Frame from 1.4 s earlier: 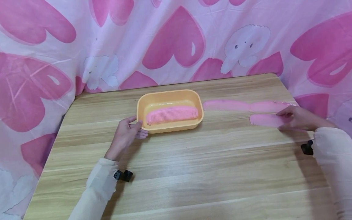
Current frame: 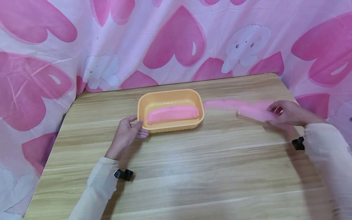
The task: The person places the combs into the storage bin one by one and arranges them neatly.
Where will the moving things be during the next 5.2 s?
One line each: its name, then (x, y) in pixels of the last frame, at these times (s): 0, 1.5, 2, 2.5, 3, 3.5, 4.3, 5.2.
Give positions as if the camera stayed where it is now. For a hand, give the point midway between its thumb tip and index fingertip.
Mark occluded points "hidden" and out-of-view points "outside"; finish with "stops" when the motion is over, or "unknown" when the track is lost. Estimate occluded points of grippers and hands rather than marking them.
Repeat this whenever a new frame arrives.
pink plastic comb: (265, 116) (209, 98) (190, 98) (177, 102) (173, 107) (173, 111) stops
right hand: (270, 118) (214, 100) (195, 100) (181, 104) (177, 108) (176, 111) (179, 104) (210, 95)

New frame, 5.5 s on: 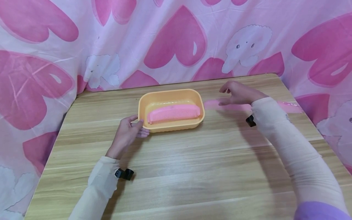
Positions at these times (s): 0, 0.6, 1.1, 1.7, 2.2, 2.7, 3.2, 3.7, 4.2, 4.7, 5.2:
pink plastic comb: (228, 106) (228, 106) (228, 105) (228, 106) (227, 106) (226, 98) (219, 94) (204, 91) (187, 95) (177, 101) (174, 106)
right hand: (221, 98) (232, 105) (235, 107) (235, 109) (234, 110) (233, 104) (227, 100) (214, 97) (198, 101) (188, 104) (184, 108)

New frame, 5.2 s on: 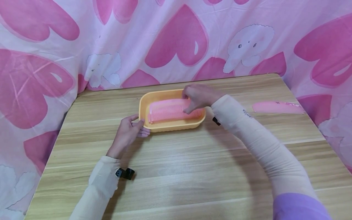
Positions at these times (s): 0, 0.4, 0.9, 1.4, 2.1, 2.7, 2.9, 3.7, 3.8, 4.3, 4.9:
pink comb with printed pattern: (278, 108) (278, 108) (278, 108) (278, 108) (278, 108) (278, 108) (278, 108) (278, 108) (278, 108) (274, 88) (267, 88)
right hand: (185, 108) (184, 110) (184, 111) (186, 107) (210, 95) (238, 96) (248, 97) (277, 102) (279, 102) (287, 106) (278, 107)

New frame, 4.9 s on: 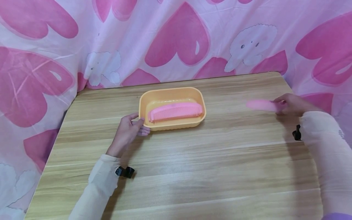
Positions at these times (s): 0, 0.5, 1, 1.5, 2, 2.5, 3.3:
pink comb with printed pattern: (271, 106) (261, 106) (254, 106) (247, 105) (234, 95) (211, 91) (178, 101)
right hand: (278, 108) (268, 107) (261, 108) (254, 110) (244, 100) (221, 94) (188, 102)

